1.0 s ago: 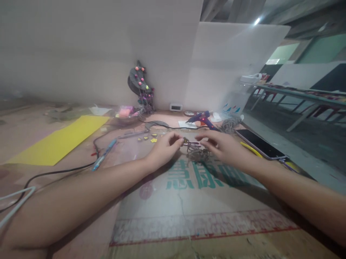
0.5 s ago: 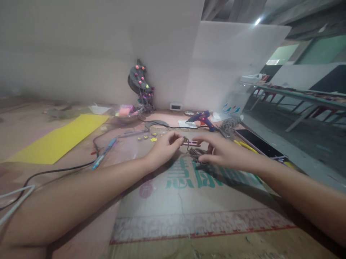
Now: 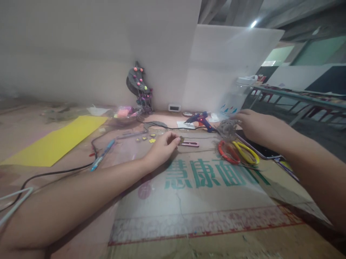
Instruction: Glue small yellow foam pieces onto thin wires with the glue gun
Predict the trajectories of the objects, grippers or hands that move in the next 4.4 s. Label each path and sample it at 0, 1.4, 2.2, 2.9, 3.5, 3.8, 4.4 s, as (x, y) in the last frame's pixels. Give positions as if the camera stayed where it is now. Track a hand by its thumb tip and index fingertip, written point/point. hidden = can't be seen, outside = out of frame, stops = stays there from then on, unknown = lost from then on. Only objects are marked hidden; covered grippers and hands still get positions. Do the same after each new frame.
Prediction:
small loose bundle of gray twine: (227, 130) (206, 144) (206, 144) (206, 144) (206, 144) (203, 150) (199, 151)
left hand: (180, 138)/(179, 141) (177, 136)/(177, 139) (187, 147)/(185, 150) (187, 147)/(185, 148) (184, 142)/(183, 144) stops

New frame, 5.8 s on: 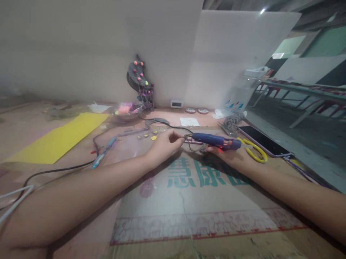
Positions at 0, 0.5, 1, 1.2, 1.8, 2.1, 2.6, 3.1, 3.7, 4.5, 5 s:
blue hot glue gun: (215, 141) (213, 141) (214, 142) (214, 141) (214, 141) (215, 141) (215, 141) (214, 140) (213, 144) (218, 134) hidden
right hand: (206, 145)/(209, 147) (204, 147)/(210, 147) (205, 147)/(211, 148) (206, 147)/(212, 148) (205, 147)/(211, 148) (206, 146)/(210, 148) (207, 145)/(209, 146) (207, 145)/(213, 147) (205, 148)/(211, 148) (209, 139)/(211, 140) unknown

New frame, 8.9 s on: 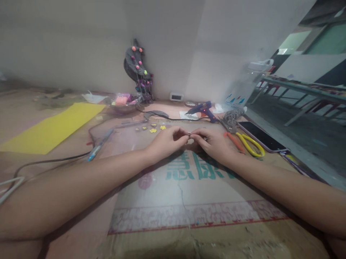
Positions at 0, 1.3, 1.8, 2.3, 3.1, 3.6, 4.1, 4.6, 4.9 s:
right hand: (192, 136)/(189, 139) (190, 133)/(192, 137) (190, 135)/(192, 133) (189, 134)/(191, 137) (193, 130)/(194, 143) (193, 132)/(195, 143) (191, 134)/(195, 136) (190, 134)/(193, 141) (189, 135)/(190, 136)

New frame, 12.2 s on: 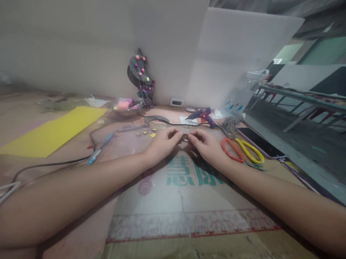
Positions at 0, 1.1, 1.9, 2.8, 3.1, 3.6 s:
pink hair clip: (185, 137) (186, 136) (187, 138) (194, 140) stops
right hand: (188, 136)/(188, 141) (186, 139)/(187, 146) (188, 136)/(187, 139) (212, 116)/(216, 117) (203, 124)/(205, 116) (204, 119)/(205, 117)

